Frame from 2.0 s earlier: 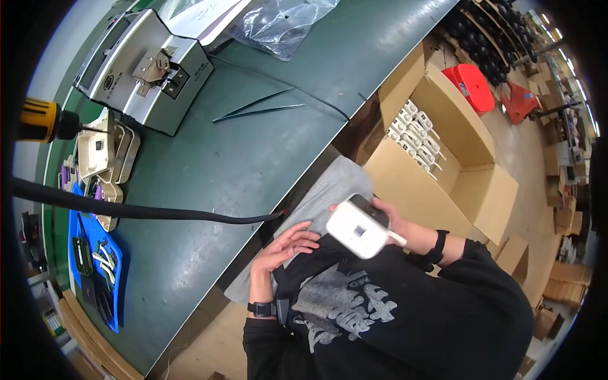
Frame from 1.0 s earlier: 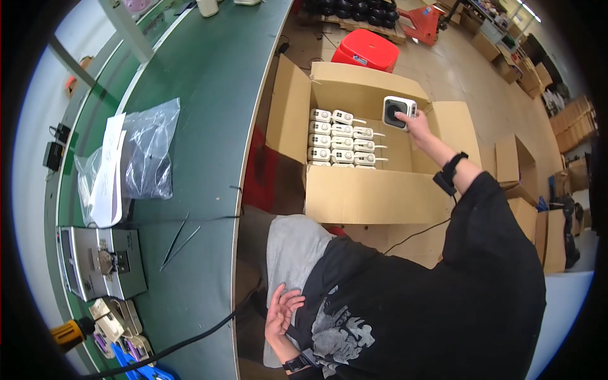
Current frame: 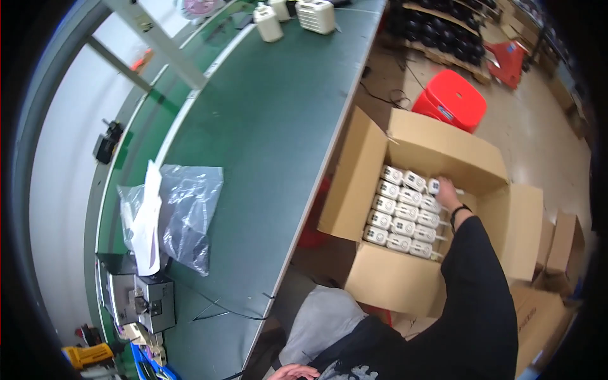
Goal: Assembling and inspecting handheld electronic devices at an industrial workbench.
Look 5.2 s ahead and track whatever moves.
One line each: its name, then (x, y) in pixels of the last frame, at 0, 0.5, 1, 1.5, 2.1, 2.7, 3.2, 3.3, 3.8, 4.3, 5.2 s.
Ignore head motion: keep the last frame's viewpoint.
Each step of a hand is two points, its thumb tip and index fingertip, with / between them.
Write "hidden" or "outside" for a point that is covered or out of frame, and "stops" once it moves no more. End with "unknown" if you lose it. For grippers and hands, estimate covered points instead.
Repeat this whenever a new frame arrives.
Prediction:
cream portable speaker with strap: (268, 25) (268, 25) (268, 25) (268, 25) (278, 25) (268, 43) (232, 228) (244, 302) outside outside outside
left hand: outside/(297, 362) outside/(308, 353) outside outside outside outside outside outside outside/(256, 377) outside outside
right hand: (437, 193)/(436, 180) (440, 180)/(437, 169) (345, 116)/(321, 101) (266, 53)/(276, 19) (270, 37)/(272, 11) (271, 45)/(273, 25) (273, 240)/(243, 204) (286, 313)/(260, 280) outside outside outside/(257, 374)

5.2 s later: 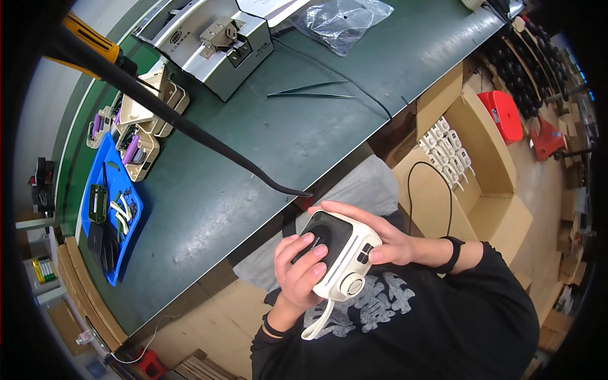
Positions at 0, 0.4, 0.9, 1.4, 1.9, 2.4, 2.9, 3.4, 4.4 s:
cream portable speaker with strap: (337, 253) (354, 242) (370, 227) (367, 222) (369, 221) (370, 219) (370, 216) (368, 222) (364, 231)
left hand: (342, 271)/(322, 264) (340, 265)/(332, 221) (334, 245)/(331, 218) (308, 224)/(319, 212) unknown
right hand: (369, 257)/(324, 204) (374, 259)/(347, 206) (389, 220)/(355, 198) (385, 209)/(345, 203) (388, 204)/(348, 201) unknown

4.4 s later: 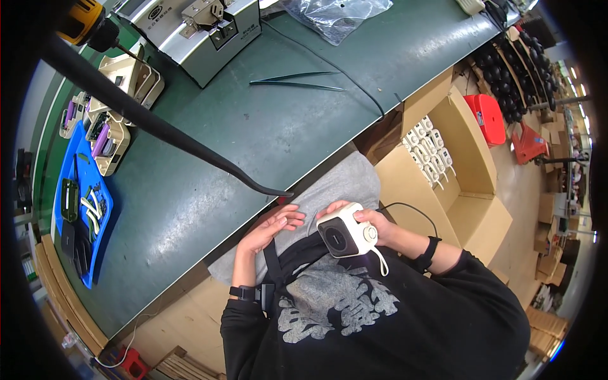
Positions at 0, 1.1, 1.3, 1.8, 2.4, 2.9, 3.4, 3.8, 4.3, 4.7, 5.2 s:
cream portable speaker with strap: (346, 231) (345, 234) (329, 246) (317, 252) (318, 274) (322, 268) (316, 279) (324, 277) (320, 271) (312, 273) (317, 262)
right hand: (354, 216)/(326, 208) (348, 261)/(350, 205) (333, 272)/(341, 227) (328, 272)/(360, 231) (336, 271)/(335, 274) (327, 274)/(319, 274) (365, 247)/(349, 183) (349, 298)/(340, 280) (337, 303)/(324, 268) (346, 307)/(340, 264) (336, 293)/(313, 223)

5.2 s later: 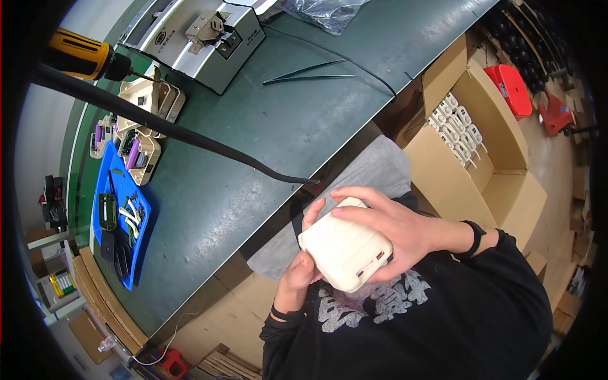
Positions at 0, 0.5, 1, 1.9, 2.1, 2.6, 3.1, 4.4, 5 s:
cream portable speaker with strap: (345, 246) (361, 218) (368, 209) (366, 211) (367, 207) (371, 203) (371, 203) (371, 204) (481, 129)
left hand: (301, 260)/(323, 198) (349, 245)/(336, 202) (356, 242)/(344, 203) (359, 244)/(347, 205) (359, 248)/(347, 201) (360, 253)/(344, 199) (360, 252)/(344, 200) (359, 252)/(343, 199) (354, 248)/(354, 198)
right hand: (366, 278)/(336, 207) (376, 221)/(350, 192) (381, 191)/(352, 193) (372, 194)/(351, 187) (376, 184)/(351, 194) (383, 173)/(358, 187) (382, 174)/(358, 188) (383, 186)/(359, 188) (476, 142)/(482, 124)

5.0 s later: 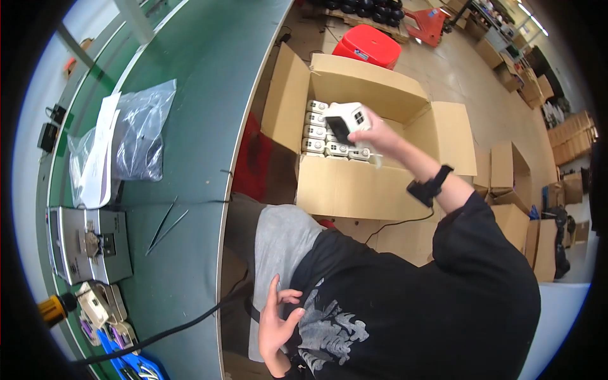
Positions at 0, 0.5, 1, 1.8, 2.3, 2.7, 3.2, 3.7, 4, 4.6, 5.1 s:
cream portable speaker with strap: (348, 123) (394, 167) (382, 174) (382, 175) (381, 136) (367, 158) (387, 157) (376, 178) (380, 179) (374, 127) hidden
left hand: (304, 311)/(275, 276) (304, 293)/(283, 265) (312, 279)/(295, 251) (312, 275)/(292, 248) (314, 276)/(297, 246) (317, 272)/(296, 244) (281, 271)/(269, 253) (236, 232)/(200, 215) (217, 242)/(182, 213) (229, 238)/(190, 202) (232, 224)/(208, 191)
right hand: (350, 141)/(347, 116) (395, 176)/(391, 166) (385, 183)/(374, 172) (387, 185)/(378, 174) (394, 150)/(385, 127) (388, 166)/(377, 141) (393, 167)/(391, 156) (380, 188)/(373, 176) (387, 188)/(382, 181) outside outside

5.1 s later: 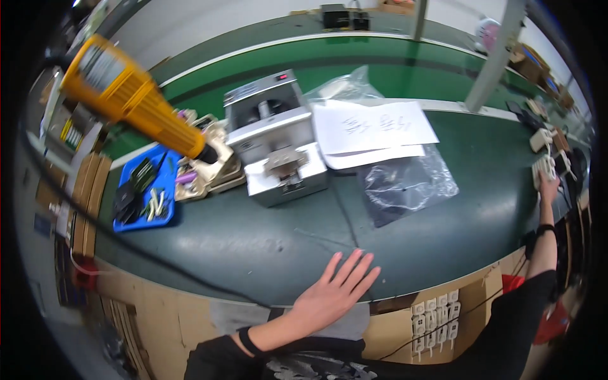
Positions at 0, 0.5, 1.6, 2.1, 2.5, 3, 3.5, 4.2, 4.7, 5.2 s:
cream portable speaker with strap: (543, 172) (514, 242) (290, 347) (291, 342) (292, 343) (305, 338) (307, 342) stops
left hand: (348, 295)/(373, 269) (362, 303)/(381, 267) (298, 368)/(269, 313) (296, 359)/(265, 312) (298, 358)/(268, 318) (297, 361)/(268, 315) (298, 361)/(283, 315) (302, 360)/(289, 317) (301, 360)/(297, 316) (299, 362)/(302, 319)
right hand: (537, 166)/(548, 166) (512, 258)/(537, 224) (277, 369)/(304, 350) (284, 372)/(302, 321) (286, 371)/(301, 322) (327, 359)/(309, 326) (312, 366)/(316, 322) (303, 369)/(322, 324) (300, 367)/(328, 333) (299, 366)/(323, 347)

